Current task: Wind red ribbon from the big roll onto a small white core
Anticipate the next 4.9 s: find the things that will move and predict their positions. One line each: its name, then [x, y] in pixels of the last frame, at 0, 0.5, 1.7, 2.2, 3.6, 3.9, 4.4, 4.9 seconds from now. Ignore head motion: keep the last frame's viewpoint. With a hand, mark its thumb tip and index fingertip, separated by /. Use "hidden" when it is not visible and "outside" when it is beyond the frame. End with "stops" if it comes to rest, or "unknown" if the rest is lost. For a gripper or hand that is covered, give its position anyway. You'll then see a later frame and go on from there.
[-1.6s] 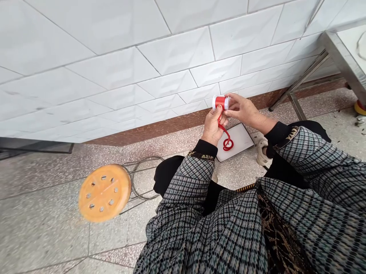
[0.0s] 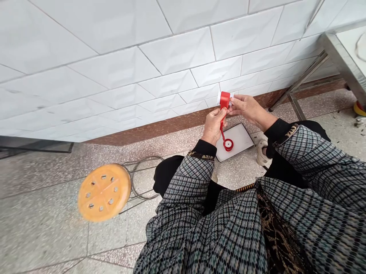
left hand: [227, 105]/[227, 113] [228, 105]/[224, 103] [227, 105]/[223, 112] [225, 102]/[223, 104] [224, 103]/[224, 113] [225, 103]/[226, 113] [227, 105]/[226, 113] [225, 103]/[224, 103]
right hand: [223, 97]/[227, 103] [225, 93]/[227, 106] [228, 89]/[229, 99] [225, 96]/[227, 109] [227, 106]/[230, 103] [225, 104]/[228, 102] [223, 96]/[228, 105] [225, 93]/[228, 105]

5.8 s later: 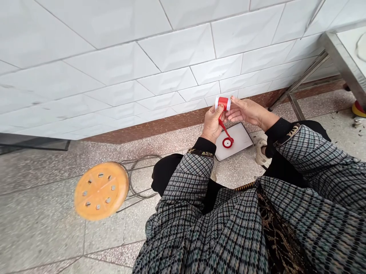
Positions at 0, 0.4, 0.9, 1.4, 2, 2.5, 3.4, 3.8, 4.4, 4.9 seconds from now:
left hand: [223, 99]/[223, 111] [221, 98]/[222, 112] [225, 101]/[226, 109] [226, 102]/[226, 111] [226, 103]/[224, 112] [221, 102]/[220, 113] [221, 104]/[216, 112] [224, 108]/[219, 107] [219, 105]/[214, 114] [218, 103]/[213, 114]
right hand: [222, 100]/[226, 106] [227, 110]/[224, 96] [228, 108]/[225, 96] [223, 100]/[226, 103] [226, 93]/[229, 103] [223, 100]/[224, 107] [220, 103]/[222, 106] [223, 96]/[223, 104] [218, 106]/[218, 104] [222, 111]/[219, 96]

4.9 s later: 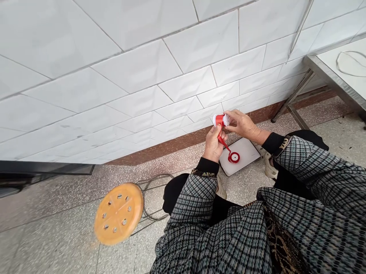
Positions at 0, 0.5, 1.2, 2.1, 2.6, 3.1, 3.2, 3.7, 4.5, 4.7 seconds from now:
small white spool core: [220, 120] [222, 118] [223, 120] [221, 123] [225, 117] [226, 119] [227, 120] [221, 122] [226, 114] [228, 113]
left hand: [221, 122]/[218, 132] [224, 124]/[222, 132] [224, 125]/[221, 133] [220, 122]/[221, 128] [227, 125]/[224, 131] [227, 125]/[226, 130] [227, 125]/[224, 125] [222, 123]/[220, 132] [225, 122]/[225, 130] [227, 123]/[227, 129]
right hand: [226, 127]/[222, 115] [225, 123]/[225, 119] [226, 117]/[228, 123] [224, 131]/[221, 120] [226, 118]/[228, 118] [229, 114]/[228, 121] [229, 114]/[227, 121] [224, 120]/[225, 126] [228, 120]/[230, 119] [229, 116]/[231, 118]

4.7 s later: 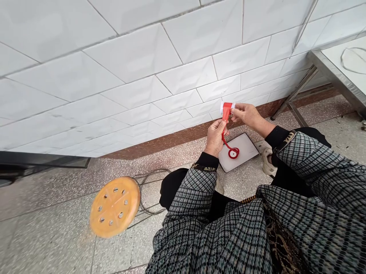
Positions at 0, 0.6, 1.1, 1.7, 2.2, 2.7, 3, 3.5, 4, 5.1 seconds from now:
small white spool core: [228, 108] [226, 116] [221, 115] [225, 112] [226, 114] [226, 116] [224, 117] [222, 115] [226, 110] [226, 118]
left hand: [227, 118]/[227, 124] [229, 121]/[222, 112] [222, 117]/[220, 125] [227, 117]/[227, 125] [229, 119]/[227, 125] [228, 120]/[225, 118] [224, 119]/[223, 126] [221, 115]/[220, 129] [227, 118]/[228, 124] [228, 121]/[225, 119]
right hand: [229, 111]/[231, 113] [231, 110]/[228, 116] [225, 117]/[224, 115] [228, 116]/[228, 111] [229, 110]/[229, 115] [230, 112]/[228, 117] [227, 112]/[227, 121] [227, 123]/[224, 112] [229, 111]/[229, 114] [229, 112]/[227, 120]

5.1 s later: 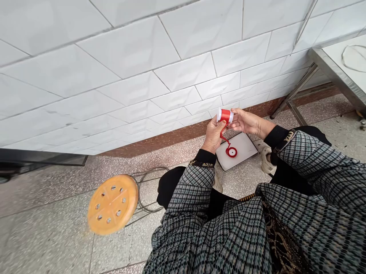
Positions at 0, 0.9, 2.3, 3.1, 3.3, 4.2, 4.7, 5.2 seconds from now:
small white spool core: [225, 116] [225, 111] [221, 115] [225, 112] [225, 113] [244, 182] [244, 165] [246, 162]
red ribbon strand: [222, 136] [222, 135] [221, 133] [222, 136] [222, 136] [243, 202] [242, 190] [243, 188]
left hand: [227, 118]/[224, 116] [226, 115]/[227, 123] [221, 115]/[224, 117] [227, 116]/[227, 122] [228, 117]/[226, 123] [248, 183]/[246, 184] [248, 172]/[243, 175] [249, 171]/[247, 172]
right hand: [228, 109]/[226, 118] [226, 112]/[228, 113] [225, 123]/[222, 110] [226, 110]/[227, 114] [228, 111]/[227, 115] [247, 187]/[246, 176] [246, 173]/[247, 165] [247, 165]/[248, 160]

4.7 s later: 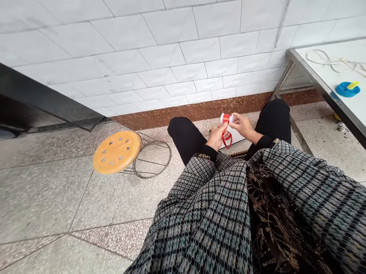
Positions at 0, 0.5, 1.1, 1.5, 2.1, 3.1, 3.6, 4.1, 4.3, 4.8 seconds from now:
small white spool core: [227, 119] [230, 122] [230, 123] [230, 125] stops
red ribbon strand: [223, 136] [225, 139] [226, 140] [224, 142] [226, 145] [225, 143] [225, 138] [227, 140] [226, 141] [226, 144]
left hand: [229, 119]/[226, 125] [231, 125]/[230, 128] [233, 128]/[231, 132] [234, 128]/[231, 133] [231, 130]/[229, 134] [229, 127]/[226, 134] [228, 127]/[226, 132] [231, 127]/[228, 135] stops
right hand: [228, 125]/[229, 119] [230, 124]/[232, 121] [232, 124]/[232, 124] [232, 123]/[232, 128] [235, 124]/[231, 129] [229, 131]/[229, 125] [229, 129]/[230, 126] stops

